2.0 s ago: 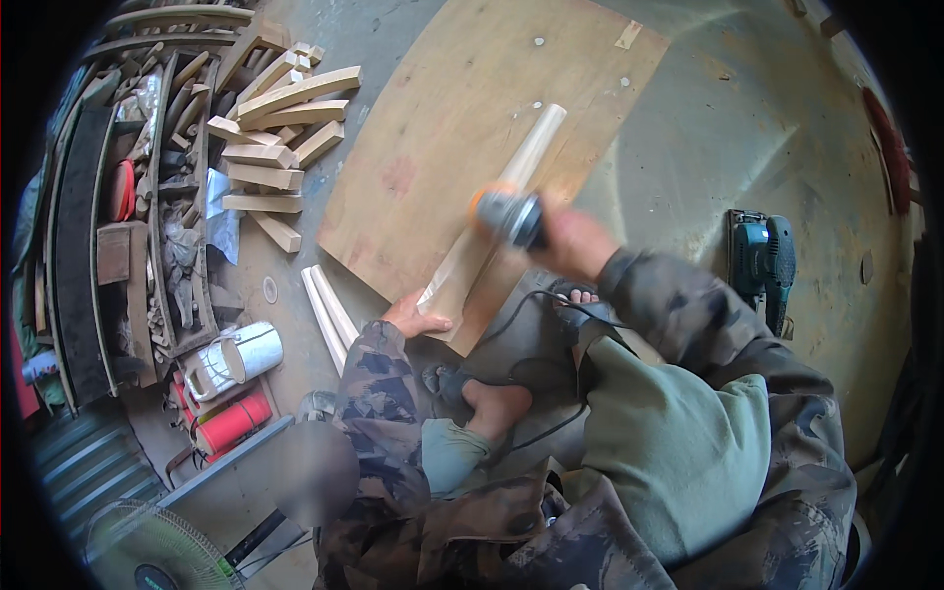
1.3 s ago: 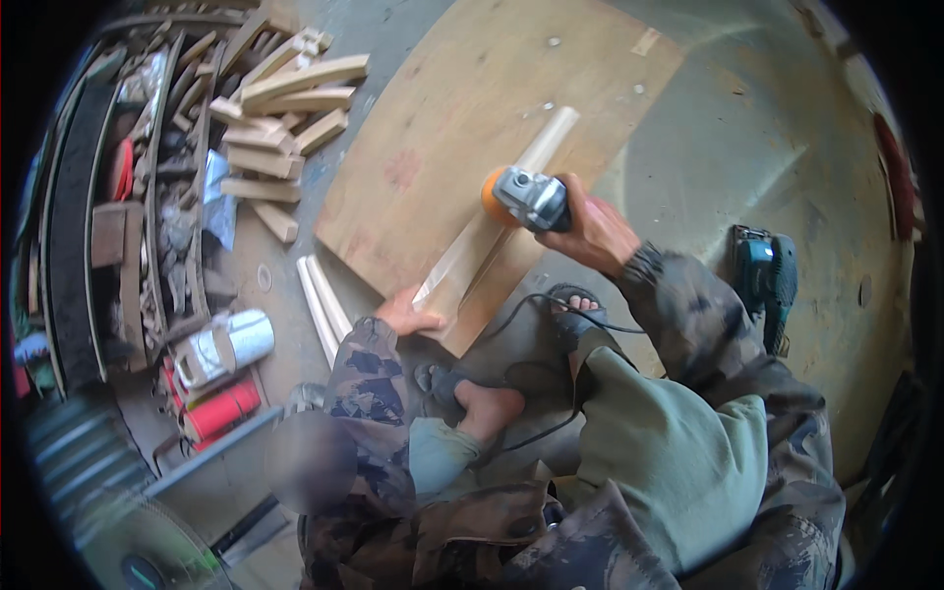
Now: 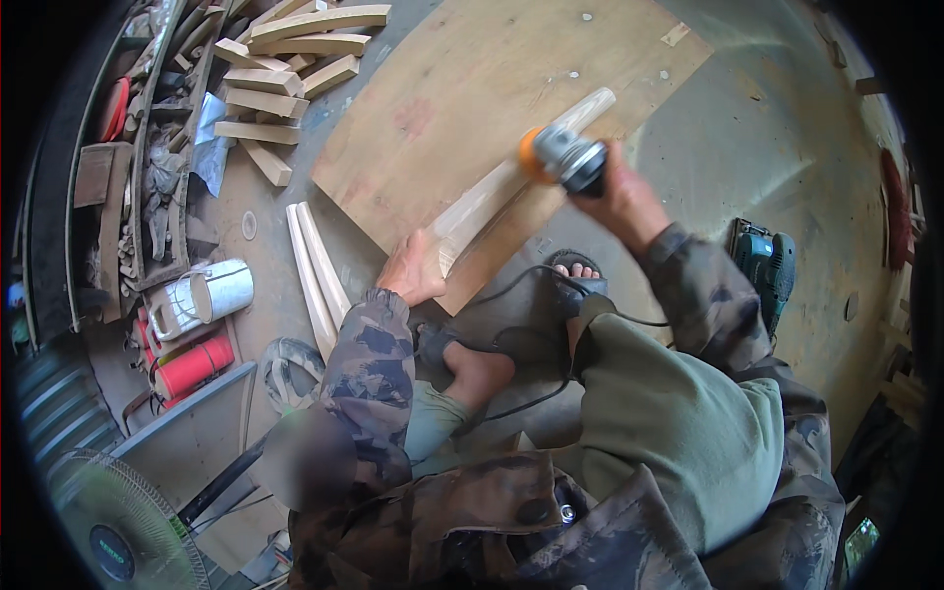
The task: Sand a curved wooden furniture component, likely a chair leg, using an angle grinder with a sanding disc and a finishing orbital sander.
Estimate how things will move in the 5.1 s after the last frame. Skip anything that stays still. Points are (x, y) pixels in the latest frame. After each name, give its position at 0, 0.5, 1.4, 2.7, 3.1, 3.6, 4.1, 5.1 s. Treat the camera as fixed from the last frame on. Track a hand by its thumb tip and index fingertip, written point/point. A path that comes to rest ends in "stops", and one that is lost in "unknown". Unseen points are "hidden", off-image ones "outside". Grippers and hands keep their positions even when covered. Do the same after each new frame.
angle grinder with orange sanding disc: (571, 161) (496, 214) (571, 151) (611, 136) (554, 187) (651, 111) (513, 236) (535, 195)
curved tapered wooden chair leg: (509, 180) (505, 168) (498, 178) (529, 184) (528, 189) (531, 179) (524, 178) (512, 171)
left hand: (436, 278)/(424, 237) (429, 281)/(426, 231) (433, 282)/(423, 238) (481, 276)/(440, 239) (474, 277)/(436, 242) (470, 285)/(433, 246) (470, 290)/(447, 244) (450, 288)/(431, 248)
right hand: (574, 192)/(598, 148) (517, 243)/(533, 199) (585, 189)/(609, 147) (603, 167)/(639, 127) (557, 224)/(584, 174) (630, 136)/(673, 119) (528, 277)/(545, 215) (547, 229)/(570, 181)

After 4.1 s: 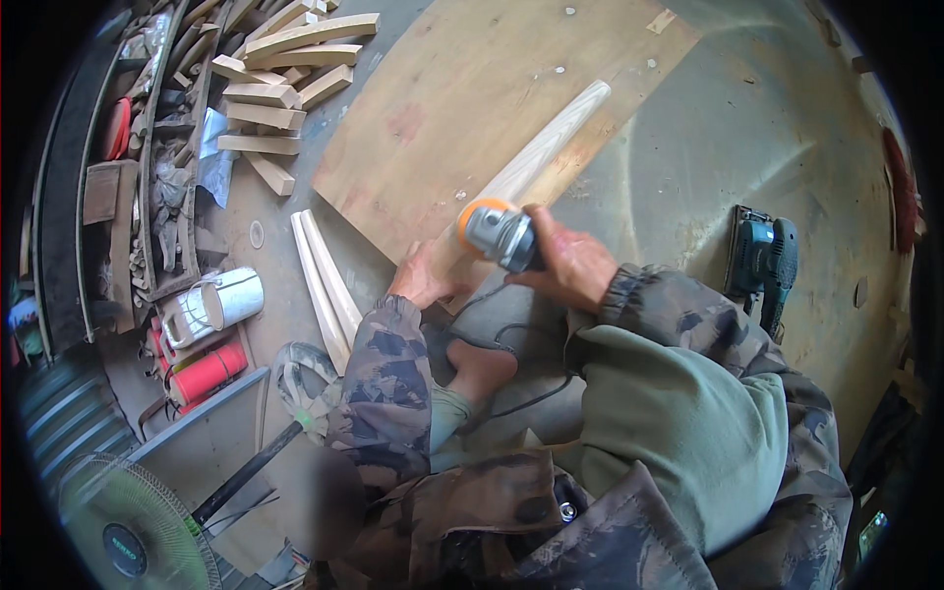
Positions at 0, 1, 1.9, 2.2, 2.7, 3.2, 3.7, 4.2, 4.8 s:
angle grinder with orange sanding disc: (501, 236) (522, 193) (480, 235) (518, 195) (607, 133) (580, 156) (492, 226) (604, 116) (626, 96)
left hand: (467, 290)/(444, 247) (448, 289)/(428, 251) (450, 269)/(418, 232) (447, 273)/(415, 233) (450, 277)/(419, 238) (450, 278)/(415, 241) (446, 277)/(413, 244) (444, 271)/(413, 233) (442, 271)/(412, 228)
right hand: (518, 276)/(532, 213) (536, 227)/(557, 177) (497, 274)/(507, 211) (527, 233)/(549, 178) (592, 166)/(630, 138) (574, 190)/(608, 151) (514, 254)/(536, 198) (590, 148)/(630, 123) (607, 122)/(649, 105)

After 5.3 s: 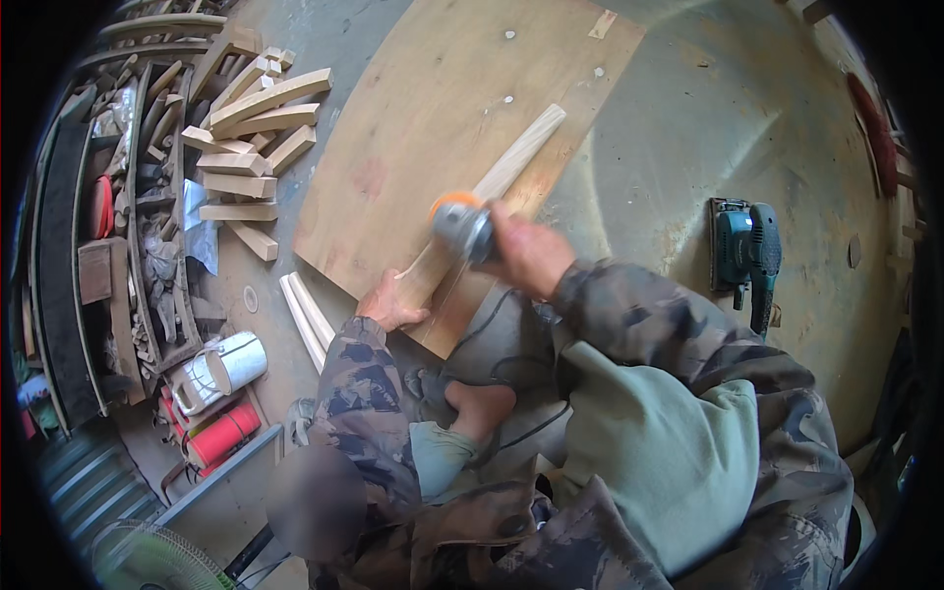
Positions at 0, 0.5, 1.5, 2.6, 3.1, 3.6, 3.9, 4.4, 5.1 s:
angle grinder with orange sanding disc: (466, 232) (479, 214) (683, 178) (516, 243) (470, 260) (518, 164) (495, 205) (488, 204) (563, 202)
curved tapered wooden chair leg: (478, 201) (475, 202) (488, 213) (474, 217) (479, 210) (477, 214) (463, 216) (466, 214) (468, 241)
left hand: (425, 316)/(398, 275) (425, 315)/(398, 274) (447, 317)/(416, 288) (442, 322)/(410, 282) (441, 326)/(411, 285) (434, 328)/(408, 284) (427, 332)/(409, 289) (425, 330)/(399, 284) (434, 347)/(402, 300)
right hand: (485, 261)/(499, 207) (495, 248)/(514, 200) (673, 206)/(696, 179) (529, 280)/(543, 210) (492, 292)/(497, 231) (513, 204)/(537, 157) (506, 244)/(519, 185) (502, 242)/(517, 186) (556, 246)/(584, 186)

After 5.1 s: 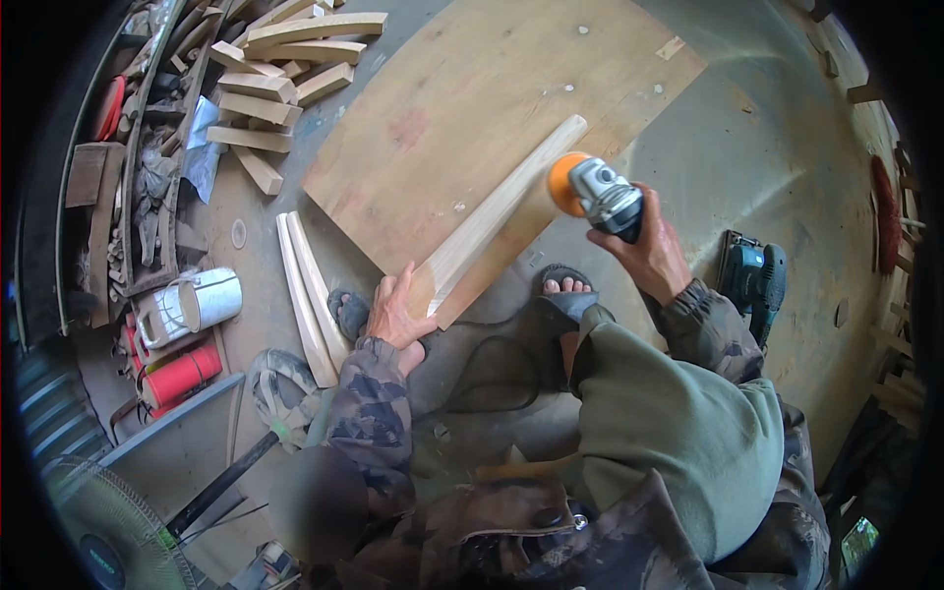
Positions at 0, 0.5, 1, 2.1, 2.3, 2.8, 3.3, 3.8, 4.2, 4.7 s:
angle grinder with orange sanding disc: (606, 198) (572, 186) (532, 231) (599, 187) (527, 253) (579, 187) (651, 156) (520, 260) (603, 184) (651, 157)
curved tapered wooden chair leg: (490, 215) (480, 246) (474, 246) (481, 253) (474, 253) (480, 247) (475, 238) (485, 247) stops
left hand: (431, 317)/(408, 262) (427, 356)/(405, 302) (425, 354)/(400, 301) (425, 350)/(403, 322) (421, 345)/(397, 323) (419, 345)/(398, 324) (407, 332)/(384, 312) (413, 341)/(401, 309) (415, 344)/(400, 310) (420, 336)/(395, 309)
right hand: (591, 237)/(627, 188) (568, 227)/(596, 184) (548, 266)/(568, 217) (591, 229)/(625, 184) (539, 294)/(559, 234) (568, 229)/(601, 188) (634, 182)/(671, 164) (535, 300)/(553, 238) (592, 226)/(626, 189) (638, 184)/(674, 163)

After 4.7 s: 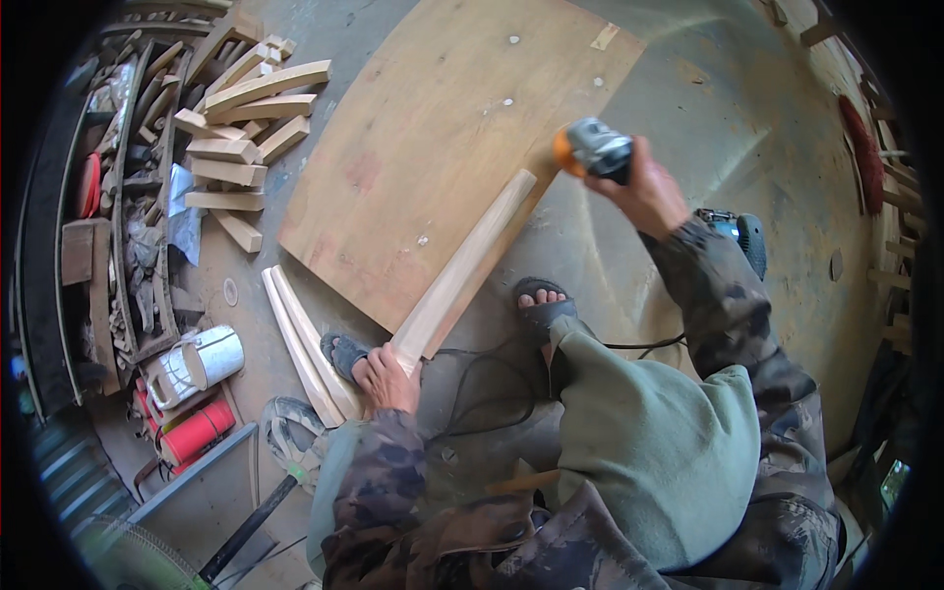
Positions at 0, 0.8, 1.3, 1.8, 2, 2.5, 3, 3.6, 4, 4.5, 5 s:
angle grinder with orange sanding disc: (600, 150) hidden (641, 333) (479, 364) (418, 448) (377, 457) (399, 412) (347, 459) (347, 414) (336, 484) (351, 380)
curved tapered wooden chair leg: (462, 265) (237, 307) (306, 301) (328, 325) (333, 329) (357, 361) (328, 332) (347, 358) (328, 329) (359, 373) (328, 316)
left hand: (412, 365)/(384, 343) (294, 307)/(273, 292) (287, 259)/(275, 256) (324, 283)/(309, 281) (330, 284)/(303, 278) (344, 302)/(295, 277) (344, 316)/(313, 287) (337, 325)/(319, 296) (333, 310)/(297, 267) (342, 311)/(289, 280) (336, 306)/(315, 266)

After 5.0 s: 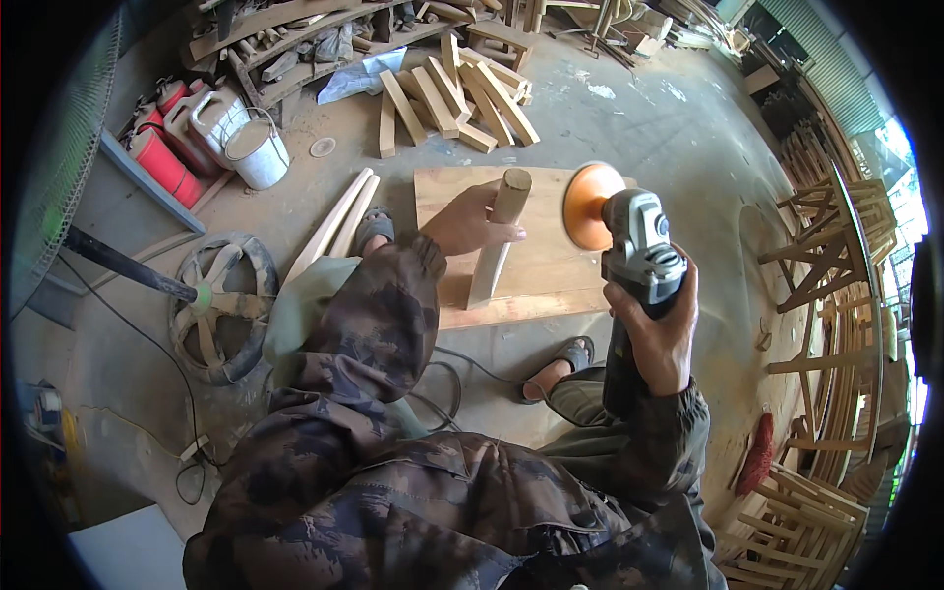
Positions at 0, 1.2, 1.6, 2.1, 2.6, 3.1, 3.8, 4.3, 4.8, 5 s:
angle grinder with orange sanding disc: (642, 257) (643, 255) (566, 275) (595, 254) (581, 271) (621, 250) (570, 264) (691, 330) (740, 317) (742, 268)
curved tapered wooden chair leg: (497, 239) (493, 239) (485, 259) (490, 245) (477, 249) (486, 250) (476, 279) (403, 210) (511, 215) (536, 253)
left hand: (518, 241)/(524, 218) (515, 239)/(521, 216) (533, 245)/(516, 208) (524, 242)/(534, 212) (515, 236)/(518, 209) (504, 255)/(516, 230) (498, 262)/(518, 218) (440, 242)/(431, 229) (480, 257)/(474, 221) (495, 281)/(493, 245)
right hand: (610, 291)/(656, 246) (610, 287)/(658, 245) (547, 320)/(613, 247) (567, 296)/(626, 237) (553, 320)/(618, 249) (589, 285)/(636, 243) (549, 317)/(606, 248) (756, 300)/(718, 290) (795, 288)/(767, 280) (759, 238)/(756, 241)

